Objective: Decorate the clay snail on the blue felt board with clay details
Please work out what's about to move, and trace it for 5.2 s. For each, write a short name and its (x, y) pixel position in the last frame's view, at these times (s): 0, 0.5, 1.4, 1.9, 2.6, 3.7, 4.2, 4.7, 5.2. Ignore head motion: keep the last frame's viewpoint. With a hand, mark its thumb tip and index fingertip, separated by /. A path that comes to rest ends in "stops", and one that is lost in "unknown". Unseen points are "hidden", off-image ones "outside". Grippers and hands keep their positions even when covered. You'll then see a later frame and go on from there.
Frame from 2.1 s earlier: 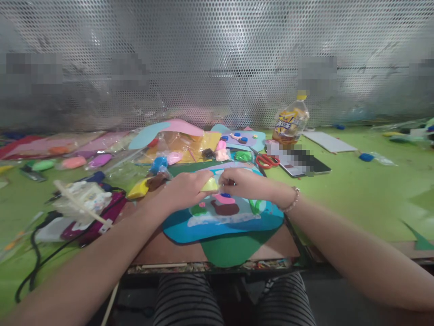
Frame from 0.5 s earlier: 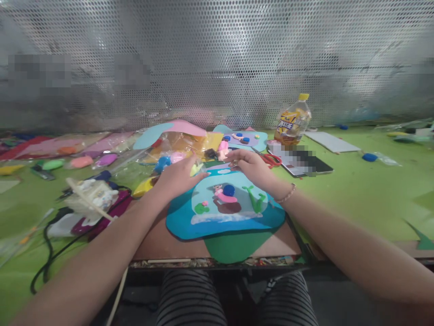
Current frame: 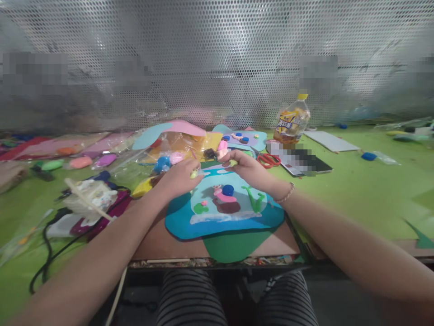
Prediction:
pale yellow clay in clear wrapper: (195, 173) (189, 174) (173, 177) stops
small strip of pale yellow clay: (229, 163) (228, 165) (214, 175) (260, 129) (244, 152) (233, 162) (219, 166) (219, 174) (217, 179)
left hand: (202, 175)/(200, 170) (191, 180)/(200, 175) (218, 177)/(212, 186) (211, 168)/(210, 177) (212, 172)/(212, 174) (209, 175)/(214, 174) (207, 172)/(211, 176) (211, 177)/(215, 179) (213, 180)/(217, 179)
right hand: (232, 170)/(223, 161) (224, 167)/(227, 170) (216, 179)/(212, 177) (262, 131)/(257, 137) (242, 150)/(247, 155) (232, 162)/(236, 161) (229, 168)/(232, 168) (225, 172)/(225, 171) (219, 179)/(218, 180)

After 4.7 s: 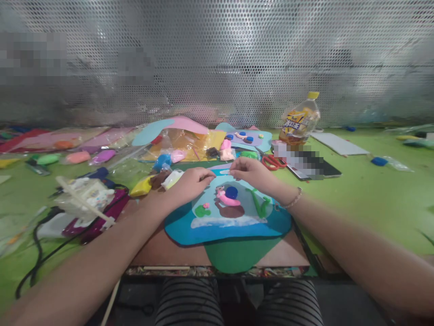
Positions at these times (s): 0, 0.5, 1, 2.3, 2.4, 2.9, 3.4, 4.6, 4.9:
small strip of pale yellow clay: (222, 175) (220, 180) (217, 183) stops
left hand: (214, 178)/(218, 180) (216, 181)/(219, 180) (213, 183)/(218, 184) (208, 186)/(220, 187) (208, 186)/(220, 187) (209, 185)/(217, 189) (208, 186)/(216, 191) (207, 187)/(213, 193) (210, 187)/(219, 190)
right hand: (229, 174)/(229, 173) (222, 181)/(221, 182) (221, 183)/(220, 185) (234, 184)/(221, 188) stops

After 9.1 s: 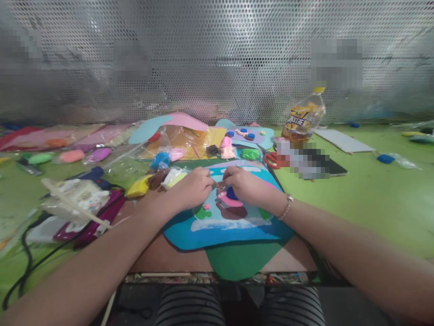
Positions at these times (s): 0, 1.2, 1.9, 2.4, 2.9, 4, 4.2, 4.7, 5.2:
left hand: (210, 184)/(215, 191) (210, 185)/(215, 191) (208, 186)/(213, 193) (209, 190)/(216, 197) (211, 190)/(214, 199) (208, 193)/(209, 202) (206, 191)/(210, 200) (207, 194)/(205, 200) (208, 195)/(207, 202)

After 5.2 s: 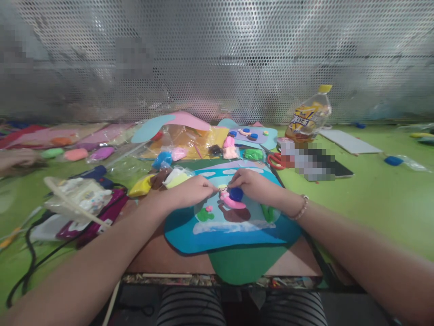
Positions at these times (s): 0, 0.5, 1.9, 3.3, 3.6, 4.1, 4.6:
left hand: (210, 196)/(209, 202) (210, 188)/(222, 188) (210, 188)/(222, 189) (209, 192)/(217, 195) (208, 192)/(221, 189) (209, 191)/(216, 194) (209, 191)/(217, 194)
right hand: (244, 186)/(227, 192) (243, 187)/(222, 191) (241, 186)/(222, 189) (242, 184)/(222, 186) (240, 186)/(219, 188) (236, 187)/(223, 195) (234, 187)/(222, 194)

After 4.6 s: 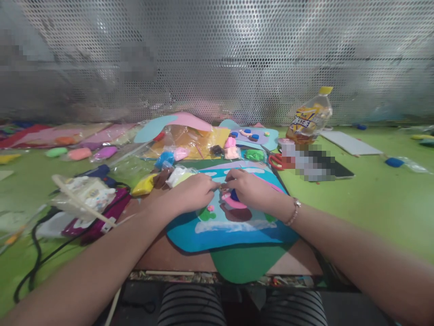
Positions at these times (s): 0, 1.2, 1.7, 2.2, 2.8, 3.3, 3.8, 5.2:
right hand: (236, 187)/(223, 193) (240, 187)/(227, 194) (242, 187)/(224, 192) (238, 187)/(223, 192) (241, 188)/(227, 194) (243, 189)/(233, 198) (243, 191)/(235, 200) (236, 194)/(232, 197)

